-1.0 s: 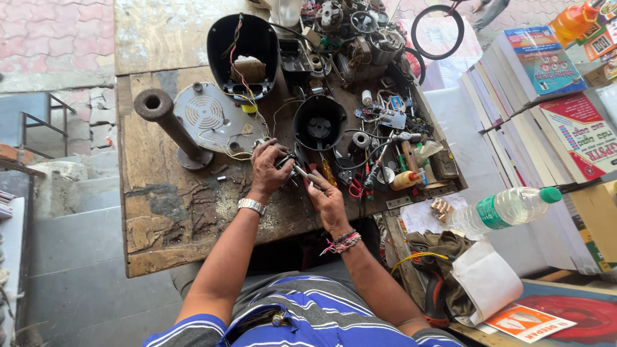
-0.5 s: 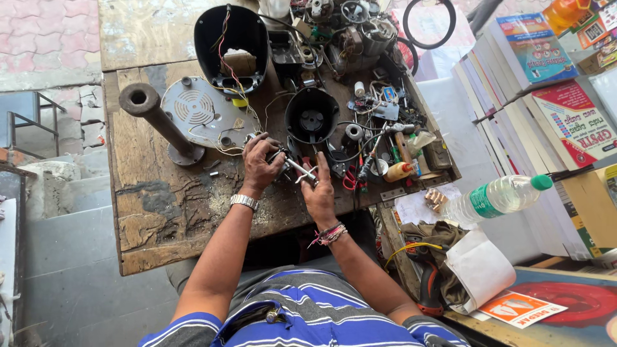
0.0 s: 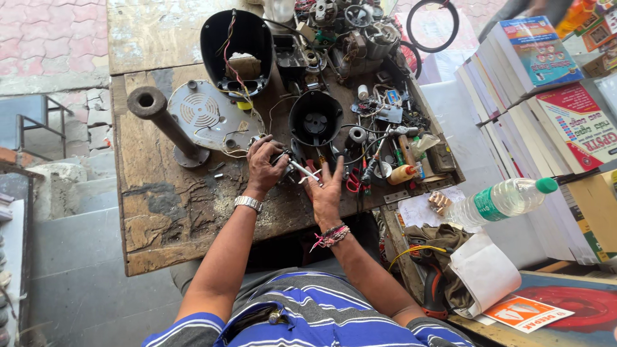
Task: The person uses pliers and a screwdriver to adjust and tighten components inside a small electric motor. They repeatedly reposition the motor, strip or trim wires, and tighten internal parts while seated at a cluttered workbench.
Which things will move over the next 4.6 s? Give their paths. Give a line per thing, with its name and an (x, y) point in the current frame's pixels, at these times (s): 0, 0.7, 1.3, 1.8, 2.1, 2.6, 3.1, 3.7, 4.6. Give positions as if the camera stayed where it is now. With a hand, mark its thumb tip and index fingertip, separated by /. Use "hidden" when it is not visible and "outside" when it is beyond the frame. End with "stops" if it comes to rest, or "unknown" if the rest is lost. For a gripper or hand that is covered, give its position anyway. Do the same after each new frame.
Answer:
small electric motor: (278, 159) (277, 159) (282, 156) (276, 150) (271, 148) (272, 149) (272, 149) (273, 148) (282, 153)
metal T-handle socket wrench: (306, 172) (303, 173) (307, 161) (289, 143) (284, 134) (301, 156) (293, 171) (290, 165) (284, 163)
left hand: (291, 152)/(283, 151) (291, 150)/(285, 149) (297, 137)/(289, 135) (276, 125)/(274, 127) (273, 119)/(270, 121) (272, 120)/(270, 122) (272, 120)/(271, 121) (272, 120)/(270, 123) (287, 128)/(283, 127)
right hand: (308, 175)/(344, 151) (305, 175)/(321, 160) (293, 181)/(301, 164) (290, 145)/(315, 111) (288, 138)/(279, 139) (306, 158)/(305, 150) (289, 167)/(288, 163) (288, 168)/(288, 166) (280, 183)/(286, 182)

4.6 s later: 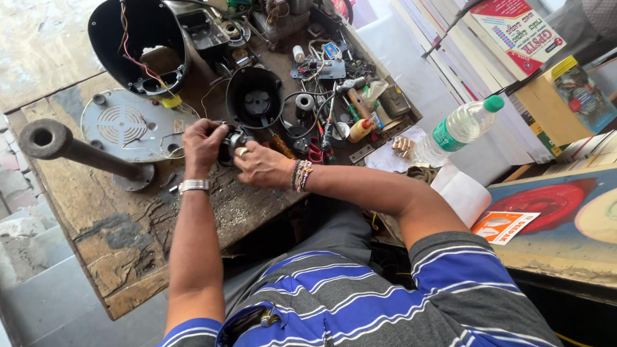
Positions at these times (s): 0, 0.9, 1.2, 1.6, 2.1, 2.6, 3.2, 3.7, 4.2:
small electric motor: (234, 145) (213, 139) stops
left hand: (230, 117)/(226, 117) (200, 108)/(198, 108) (199, 111)/(197, 110) (198, 114)/(197, 113) stops
right hand: (243, 175)/(249, 173) (229, 154)/(223, 142) (235, 151)/(234, 106) (243, 160)/(247, 107) (235, 160)/(258, 113) (236, 160)/(241, 147) (242, 161)/(220, 146) (240, 164)/(243, 139) (243, 190)/(230, 144)

